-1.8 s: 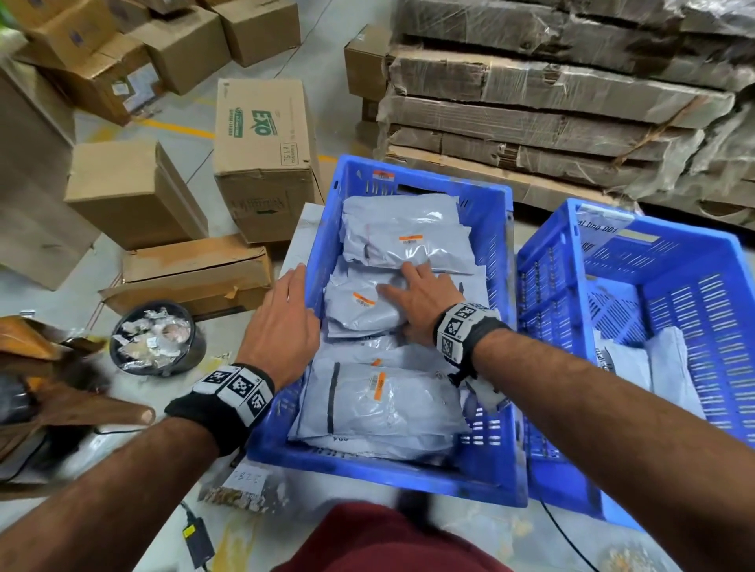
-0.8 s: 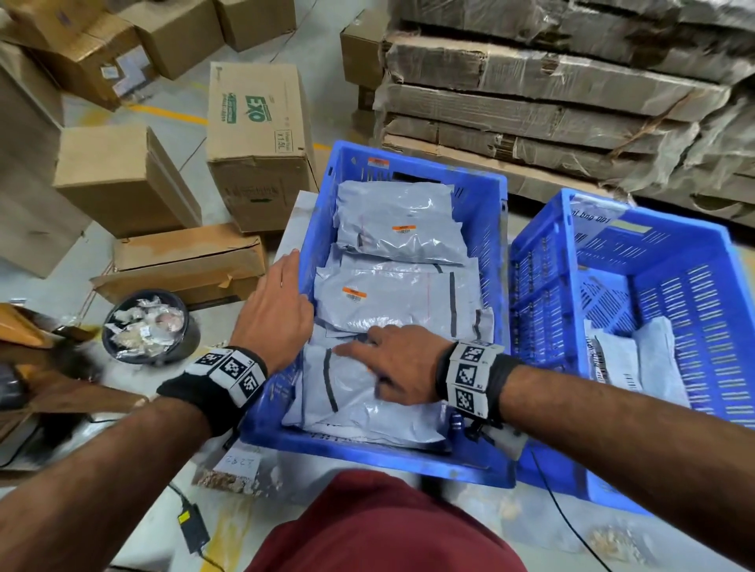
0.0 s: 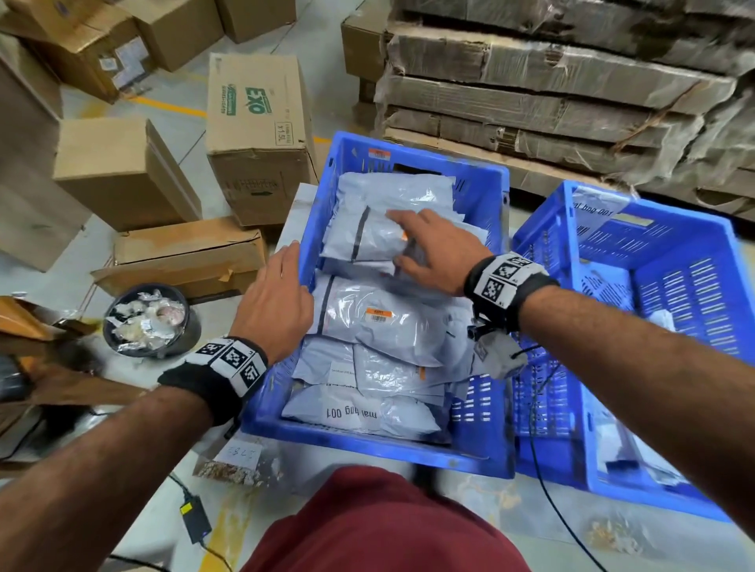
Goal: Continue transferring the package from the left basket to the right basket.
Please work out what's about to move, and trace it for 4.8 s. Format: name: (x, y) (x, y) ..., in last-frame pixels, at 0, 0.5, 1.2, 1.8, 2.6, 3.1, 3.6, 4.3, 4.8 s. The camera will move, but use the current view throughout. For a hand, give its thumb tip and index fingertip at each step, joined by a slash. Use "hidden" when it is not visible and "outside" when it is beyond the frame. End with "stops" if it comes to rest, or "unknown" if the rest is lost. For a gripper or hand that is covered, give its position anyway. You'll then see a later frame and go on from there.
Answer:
grey mailer with black stripe and orange sticker: (389, 239) (383, 285) stops
grey mailer with orange barcode sticker: (383, 318) (365, 332) (375, 336) stops
white barcode mailer 1: (361, 412) (361, 412) (345, 406) (348, 401) (370, 364) (488, 280) outside (683, 379) (668, 366)
left hand: (301, 288)/(295, 247) (301, 288)/(294, 247) (302, 290)/(292, 246) (301, 289)/(291, 246) (300, 298)/(285, 256) (343, 320)/(319, 270) (639, 384)/(590, 317) (585, 400)/(581, 338) (580, 358)/(542, 289)
right hand: (396, 260)/(393, 213) (367, 352)/(346, 331) (404, 434)/(341, 395) (382, 429)/(347, 378) (421, 379)/(407, 329) (517, 344)/(522, 263) (705, 353)/(748, 304) (648, 398)/(651, 354) (600, 356)/(585, 290)

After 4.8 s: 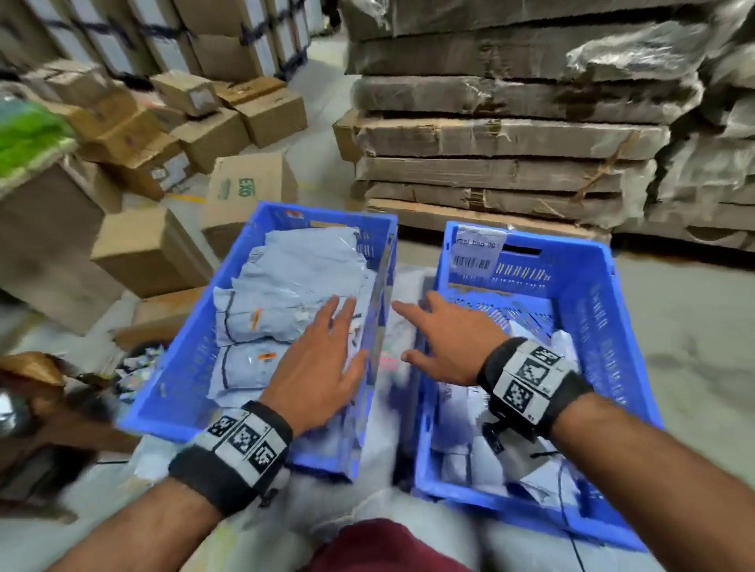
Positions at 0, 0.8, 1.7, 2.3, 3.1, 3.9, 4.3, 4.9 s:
white barcode mailer 1: (519, 374) (507, 357) (507, 357) (507, 357) (507, 357) (507, 357) (507, 357) hidden
white barcode mailer 2: (239, 396) (239, 396) (232, 378) (233, 399) (238, 399) (229, 388) (267, 332) (484, 301)
left hand: (366, 349)/(351, 298) (195, 339)/(188, 302) (194, 333)/(192, 297) (194, 337)/(192, 299) (193, 335)/(192, 299) (193, 334)/(192, 299) (188, 315)/(185, 279) (425, 351)/(420, 306)
right hand: (402, 351)/(394, 298) (285, 418)/(250, 413) (277, 398)/(270, 358) (270, 423)/(247, 392) (266, 411)/(245, 377) (248, 384)/(220, 362) (297, 349)/(274, 310) (496, 343)/(512, 292)

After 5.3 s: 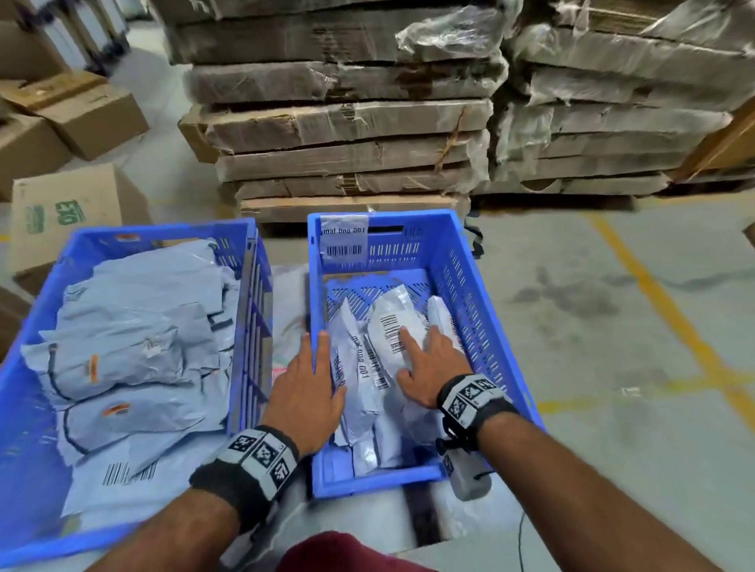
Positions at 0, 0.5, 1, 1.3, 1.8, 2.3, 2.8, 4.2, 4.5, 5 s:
white barcode mailer 3: (136, 474) (136, 474) (136, 474) (136, 474) (120, 475) (125, 476) (73, 453) (409, 331) (404, 332) (418, 323)
left hand: (345, 385)/(320, 334) (340, 381)/(315, 332) (39, 414)/outside outside outside outside outside (341, 414)/(323, 372) (336, 410)/(325, 370) (296, 362)/(279, 307)
right hand: (399, 367)/(406, 325) (385, 352)/(390, 306) (178, 424)/(128, 374) (129, 476)/(84, 463) (143, 487)/(102, 456) (134, 498)/(81, 458) (78, 472)/(76, 448) (400, 367)/(419, 330) (391, 368)/(412, 326) (313, 330)/(332, 276)

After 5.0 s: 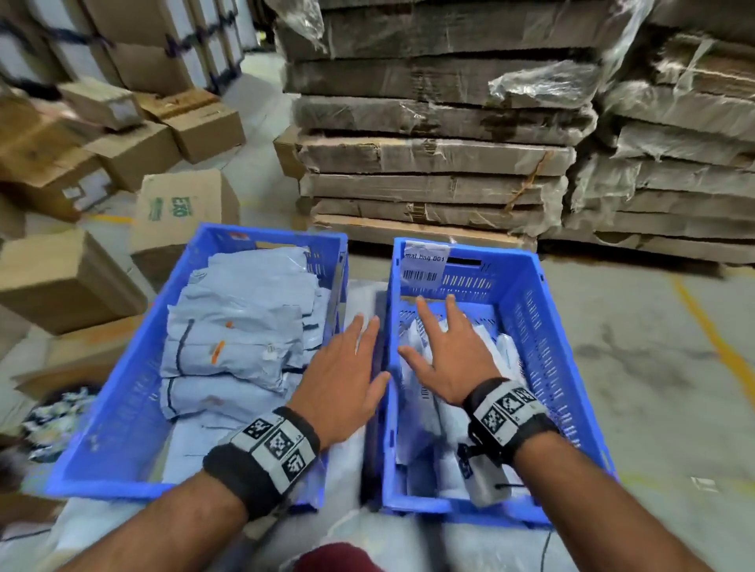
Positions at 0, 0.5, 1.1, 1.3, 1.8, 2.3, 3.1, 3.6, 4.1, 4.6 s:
white barcode mailer 4: (201, 446) (201, 446) (211, 454) (220, 454) (218, 458) (224, 452) (221, 458) (201, 444) (176, 401) (260, 300)
left hand: (387, 372)/(373, 319) (148, 362)/(129, 324) (120, 384)/(121, 351) (116, 383)/(123, 354) (119, 384)/(124, 353) (119, 384)/(123, 352) (117, 384)/(124, 356) (116, 385)/(122, 357) (115, 384)/(118, 355) (137, 354)/(132, 316)
right hand: (403, 345)/(421, 298) (229, 417)/(209, 368) (238, 454)/(219, 435) (246, 451)/(230, 409) (248, 452)/(213, 436) (247, 445)/(211, 422) (251, 463)/(194, 425) (203, 469)/(174, 435) (181, 439)/(155, 389) (262, 355)/(242, 296)

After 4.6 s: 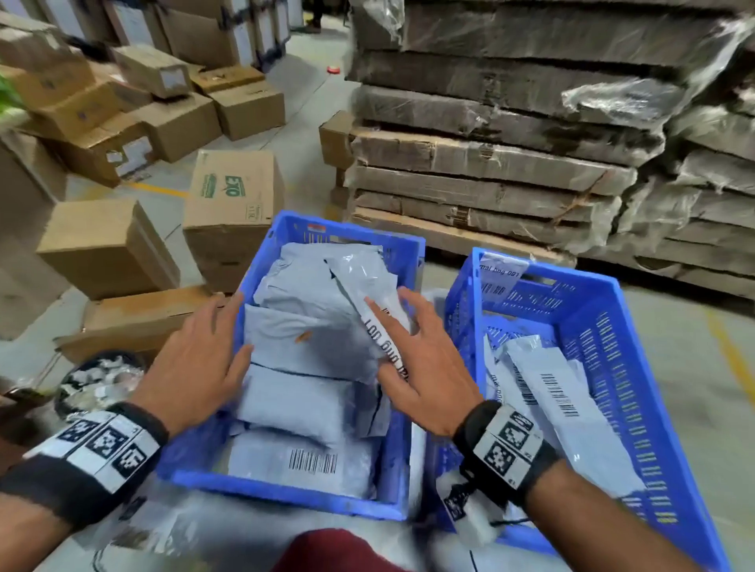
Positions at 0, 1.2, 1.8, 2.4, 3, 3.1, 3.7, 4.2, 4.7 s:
grey mailer with black stripe and orange sticker: (295, 403) (295, 403) (295, 403) (295, 403) (257, 446) (259, 433) (290, 381) (299, 385) (308, 379)
white barcode mailer 4: (372, 304) (565, 386) (580, 391) stops
left hand: (250, 347)/(237, 305) (488, 453)/(477, 405) (404, 383)/(385, 331) (210, 387)/(198, 348) (211, 379)/(209, 337) stops
right hand: (382, 365)/(368, 301) (554, 404)/(585, 376) (442, 400)/(438, 335) (313, 446)/(272, 410) (288, 462)/(243, 433) (287, 450)/(245, 426) (332, 411)/(306, 373) (313, 401)/(311, 358) (311, 474)/(283, 462)

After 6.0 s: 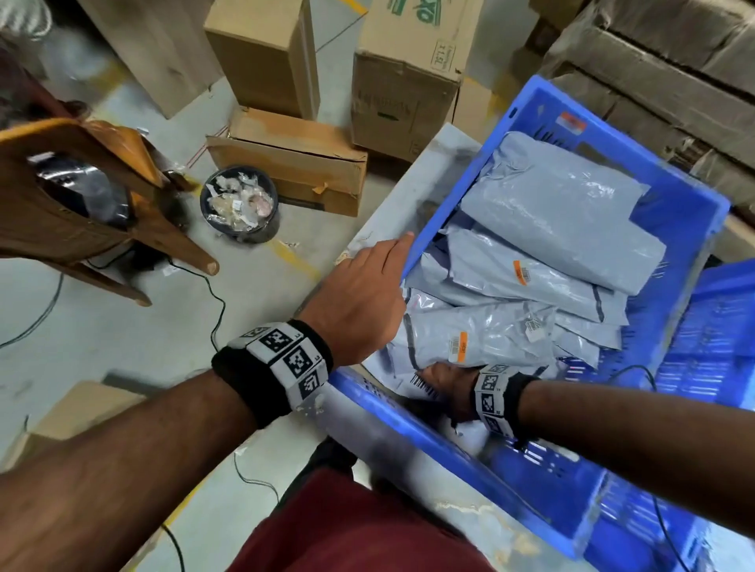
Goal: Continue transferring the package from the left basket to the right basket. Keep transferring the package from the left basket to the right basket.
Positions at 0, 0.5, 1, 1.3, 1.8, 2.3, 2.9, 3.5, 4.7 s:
white barcode mailer 5: (413, 380) (435, 381) (517, 413) (575, 435) outside outside (749, 533) outside outside
left hand: (393, 295)/(402, 241) (387, 293)/(392, 256) (401, 294)/(408, 236) (405, 295)/(410, 234) (522, 326)/(523, 235) outside (704, 550)/(677, 467) outside/(749, 479) (418, 290)/(408, 224)
right hand: (447, 413)/(419, 374) (459, 405)/(420, 378) (556, 442)/(492, 384) (649, 480)/(570, 403) outside outside (734, 561)/outside outside (489, 408)/(451, 367)

